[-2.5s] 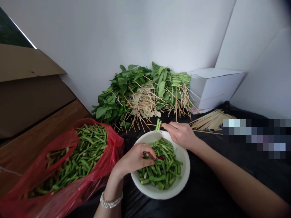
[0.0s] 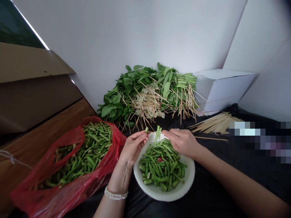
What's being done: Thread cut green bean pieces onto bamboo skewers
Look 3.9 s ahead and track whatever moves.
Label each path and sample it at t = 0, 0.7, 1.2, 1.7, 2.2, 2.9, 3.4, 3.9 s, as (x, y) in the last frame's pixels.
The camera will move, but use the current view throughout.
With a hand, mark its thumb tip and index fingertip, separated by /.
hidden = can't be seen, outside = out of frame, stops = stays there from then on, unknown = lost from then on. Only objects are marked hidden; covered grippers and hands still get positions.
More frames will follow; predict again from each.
cut green bean piece: (146, 130) (157, 129) (159, 126) (156, 131) (156, 132) (155, 133) stops
cut green bean piece: hidden hidden (152, 134) (144, 128) (143, 128) (146, 129) (147, 130) (147, 131)
left hand: (148, 135)/(147, 132) (155, 153)/(161, 150) (154, 139)/(154, 136) (146, 133)/(143, 130) (145, 133)/(143, 129) (148, 134)/(145, 130) (148, 136)/(146, 133) (150, 137)/(147, 134)
right hand: (170, 136)/(162, 133) (171, 132)/(164, 129) (173, 130)/(165, 127) (171, 134)/(163, 131) (170, 134)/(163, 132) (169, 136)/(162, 133) (170, 136)/(163, 135) (170, 137)/(163, 137)

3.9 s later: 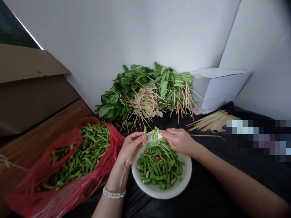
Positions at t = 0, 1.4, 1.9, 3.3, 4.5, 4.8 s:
cut green bean piece: (153, 134) (154, 131) (157, 126) (153, 132) stops
cut green bean piece: (145, 131) (152, 130) (155, 124) (151, 131) stops
cut green bean piece: hidden hidden (151, 137) (143, 130) (146, 132) (146, 132)
left hand: (147, 136)/(144, 134) (148, 163)/(160, 161) (150, 141)/(153, 138) (145, 133)/(143, 132) (148, 136)/(146, 135) (149, 137)/(147, 136)
right hand: (168, 136)/(160, 136) (168, 134)/(161, 131) (170, 130)/(163, 127) (167, 135)/(160, 132) (168, 136)/(160, 135) (167, 137)/(159, 136)

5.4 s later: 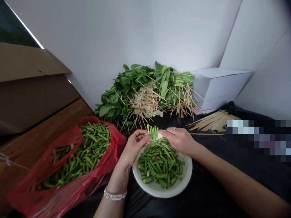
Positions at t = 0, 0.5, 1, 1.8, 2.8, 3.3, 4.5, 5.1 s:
cut green bean piece: (153, 133) (155, 129) (158, 124) (154, 130) (154, 132) (156, 129) (156, 129) (158, 125)
cut green bean piece: (151, 132) (153, 129) (156, 124) (152, 130) (152, 131) (154, 128) (154, 128) (156, 124)
cut green bean piece: (149, 131) (151, 128) (154, 123) (150, 129) (149, 131) (151, 128) (151, 128) (153, 124)
cut green bean piece: hidden hidden (152, 139) (142, 130) (147, 131) (148, 127) (148, 127) (150, 123)
left hand: (152, 137)/(149, 135) (146, 154)/(149, 156) (150, 141)/(152, 140) (143, 132)/(142, 129) (148, 134)/(147, 132) (158, 147)/(156, 146) (152, 155)/(155, 155) (150, 137)/(149, 135)
right hand: (167, 135)/(160, 132) (169, 133)/(161, 130) (171, 129)/(163, 126) (169, 133)/(161, 130) (167, 134)/(161, 133) (170, 132)/(162, 130) (169, 132)/(162, 129) (171, 129)/(163, 127)

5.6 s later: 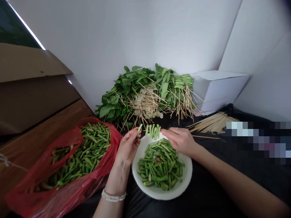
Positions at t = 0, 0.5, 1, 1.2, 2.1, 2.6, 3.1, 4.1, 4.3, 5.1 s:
bamboo skewer with green bean pieces: (181, 134) (181, 135) (182, 135) (183, 136) (154, 121) (192, 92) (191, 93) hidden hidden hidden
bamboo skewer: hidden hidden hidden hidden (183, 130) (183, 130) (183, 130) (183, 130) (183, 130) (193, 123)
cut green bean piece: (155, 131) (155, 132) (154, 133) (155, 133) (139, 125) hidden hidden hidden hidden hidden
cut green bean piece: (153, 130) (152, 131) (152, 132) (153, 133) (137, 125) hidden hidden hidden hidden hidden
cut green bean piece: (151, 130) (150, 131) (150, 132) (151, 133) (134, 125) hidden hidden hidden hidden hidden
cut green bean piece: (147, 130) (147, 130) (146, 132) (148, 132) (132, 126) hidden hidden hidden hidden hidden
cut green bean piece: (140, 130) (142, 130) (144, 130) (146, 132) (130, 127) hidden hidden hidden hidden hidden
left hand: (139, 131)/(138, 128) (141, 132)/(140, 129) (144, 133)/(143, 132) (146, 135)/(145, 134) (138, 129)/(136, 127) (150, 136)/(149, 131) (150, 136)/(150, 133) (158, 151)/(165, 149) (158, 156)/(172, 154) (163, 159)/(168, 159)
right hand: (169, 134)/(161, 131) (168, 135)/(160, 132) (168, 136)/(161, 134) (167, 136)/(160, 135) (181, 115)/(177, 115) (197, 108)/(192, 110) (200, 111)/(193, 106) (182, 121)/(181, 123) (178, 120)/(174, 120) (174, 126)/(167, 123)

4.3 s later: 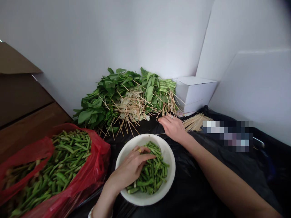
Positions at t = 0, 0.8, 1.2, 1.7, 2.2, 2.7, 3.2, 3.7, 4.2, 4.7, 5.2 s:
bamboo skewer: (165, 133) (174, 125) (170, 127) (165, 133) (165, 135) (165, 136) (166, 137) (165, 139) (161, 142) (163, 134) (163, 134)
cut green bean piece: hidden hidden (153, 163) (131, 137) (132, 137) (132, 137) (132, 138) (133, 138) (140, 141) (144, 133) (146, 131)
left hand: (144, 160)/(157, 157) (149, 164)/(154, 163) (149, 164)/(154, 163) (133, 140)/(134, 137) (132, 140)/(134, 137) (132, 140)/(133, 136) (133, 140)/(132, 137) (134, 141)/(134, 139) (141, 145)/(142, 143) (147, 177)/(152, 171) (140, 147)/(136, 145)
right hand: (162, 122)/(159, 123) (159, 129)/(152, 126) (157, 131)/(149, 126) (157, 135)/(147, 130) (152, 138)/(145, 134) (153, 137)/(145, 133) (153, 139)/(146, 135) (152, 141)/(147, 141) (148, 144)/(144, 144) (154, 135)/(150, 134) (155, 133)/(150, 134)

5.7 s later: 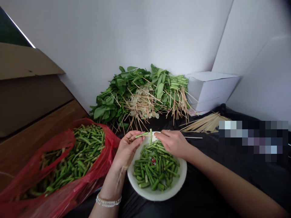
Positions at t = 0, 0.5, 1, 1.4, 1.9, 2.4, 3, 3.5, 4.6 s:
cut green bean piece: (151, 136) (151, 135) (152, 134) (152, 134) (151, 135) (151, 136) (154, 134) (156, 130) (154, 135)
cut green bean piece: (141, 135) (142, 133) (138, 133) (139, 134) (140, 135) (140, 135) (152, 134) (154, 130) (152, 135)
cut green bean piece: hidden hidden hidden hidden hidden hidden hidden (150, 148) (139, 132)
left hand: (144, 138)/(140, 133) (141, 137)/(140, 133) (140, 135)/(139, 127) (140, 136)/(140, 127) (141, 136)/(139, 129) (142, 138)/(140, 137) (153, 166)/(156, 163) (149, 149)/(152, 149) (140, 135)/(140, 134)
right hand: (161, 137)/(155, 136) (161, 136)/(156, 136) (162, 137)/(156, 135) (162, 137)/(156, 135) (162, 137)/(156, 135) (162, 138)/(155, 137) (163, 135)/(157, 134) (165, 133)/(158, 131) (162, 136)/(157, 136)

